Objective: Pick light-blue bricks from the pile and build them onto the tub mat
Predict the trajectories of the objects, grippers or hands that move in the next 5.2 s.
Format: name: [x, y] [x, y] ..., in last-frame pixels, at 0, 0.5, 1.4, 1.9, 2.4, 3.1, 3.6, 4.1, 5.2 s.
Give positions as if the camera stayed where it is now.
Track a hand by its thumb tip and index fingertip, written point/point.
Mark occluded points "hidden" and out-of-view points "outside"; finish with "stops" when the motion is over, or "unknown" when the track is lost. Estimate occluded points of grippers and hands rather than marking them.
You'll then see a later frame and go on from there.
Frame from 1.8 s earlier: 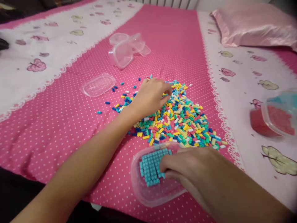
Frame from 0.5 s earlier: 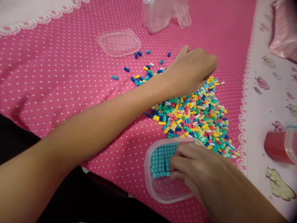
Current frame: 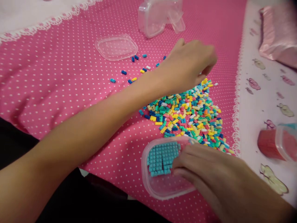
small light-blue brick: [167, 171] [167, 171] [167, 171] [167, 171] [167, 171] [168, 169] [168, 169] [168, 169] [173, 170]
left hand: [200, 70]/[202, 77] [153, 182]/[155, 182] [160, 165]/[157, 174] [159, 164]/[158, 172] [160, 166]/[158, 170] [166, 171]/[162, 171] [167, 173]/[164, 170] [166, 169]/[169, 170] [168, 173]/[168, 173]
right hand: [196, 168]/[178, 175] [208, 168]/[184, 155] [208, 168]/[185, 165] [206, 162]/[183, 153] [204, 163]/[185, 156] [192, 174]/[172, 167] [191, 175]/[179, 181] [190, 174]/[178, 177] [200, 173]/[184, 171]

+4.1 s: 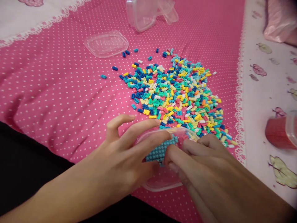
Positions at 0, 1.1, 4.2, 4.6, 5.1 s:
left hand: [157, 162]/[162, 164] [159, 167]/[161, 167] [145, 187]/[156, 165] [171, 68]/[176, 70] [172, 84]/[173, 84]
right hand: [183, 166]/[170, 170] [195, 165]/[178, 165] [217, 122]/[205, 135] [222, 90]/[211, 96] [208, 93]/[199, 95]

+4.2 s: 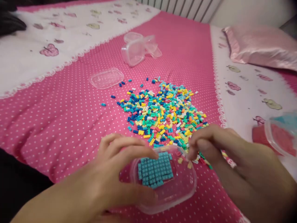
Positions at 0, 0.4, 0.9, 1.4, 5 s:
left hand: [144, 209]/[153, 185] [161, 94]/[165, 95] [164, 106]/[165, 105] [171, 100]/[169, 103] [175, 159]/[190, 156]
right hand: [197, 141]/[192, 153] [201, 111]/[195, 116] [192, 113]/[186, 115] [192, 113]/[186, 114] unknown

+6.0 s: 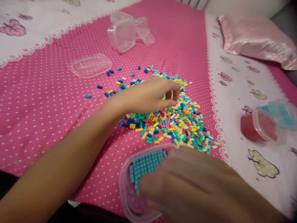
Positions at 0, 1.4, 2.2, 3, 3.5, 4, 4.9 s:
small light-blue brick: hidden hidden hidden hidden [186, 98] [180, 105] [186, 116]
left hand: [172, 104]/[174, 105] [175, 102]/[172, 101] [166, 84]/[169, 86] [169, 89]/[169, 92] [188, 102]/[189, 101] [179, 108]/[178, 106] [168, 110]/[172, 108]
right hand: [158, 173]/[155, 189] [187, 106]/[184, 105] [202, 99]/[201, 96] [198, 101]/[195, 99] [192, 102]/[195, 102] [184, 110]/[181, 103] [190, 119]/[189, 119]

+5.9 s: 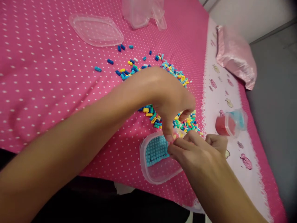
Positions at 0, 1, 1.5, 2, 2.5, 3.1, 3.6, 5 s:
left hand: [160, 129]/[179, 121] [160, 130]/[176, 119] [162, 137]/[174, 118] [165, 132]/[174, 118] [171, 135]/[170, 119] [165, 136]/[168, 123] [165, 138]/[168, 124] [165, 135]/[169, 125]
right hand: [175, 147]/[171, 156] [176, 149]/[173, 160] [185, 152]/[177, 163] [182, 152]/[177, 161] [182, 152]/[176, 162] [191, 158]/[173, 157] [186, 151]/[175, 154] [179, 144]/[172, 149]

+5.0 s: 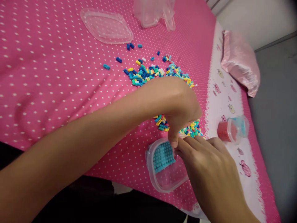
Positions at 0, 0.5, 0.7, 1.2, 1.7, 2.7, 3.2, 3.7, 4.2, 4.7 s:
left hand: [172, 138]/[175, 128] [171, 144]/[175, 128] [172, 144]/[174, 127] [175, 139]/[172, 127] [174, 133]/[172, 127] [175, 141]/[172, 127] [171, 140]/[173, 126] [173, 138]/[172, 127] [172, 136]/[174, 124] [169, 137]/[171, 124]
right hand: [185, 147]/[177, 152] [202, 157]/[179, 153] [194, 156]/[179, 159] [192, 149]/[179, 155] [190, 147]/[178, 152] [193, 153]/[181, 149] [189, 147]/[180, 148] [185, 147]/[177, 149] [184, 148]/[175, 146] [185, 148]/[179, 147]

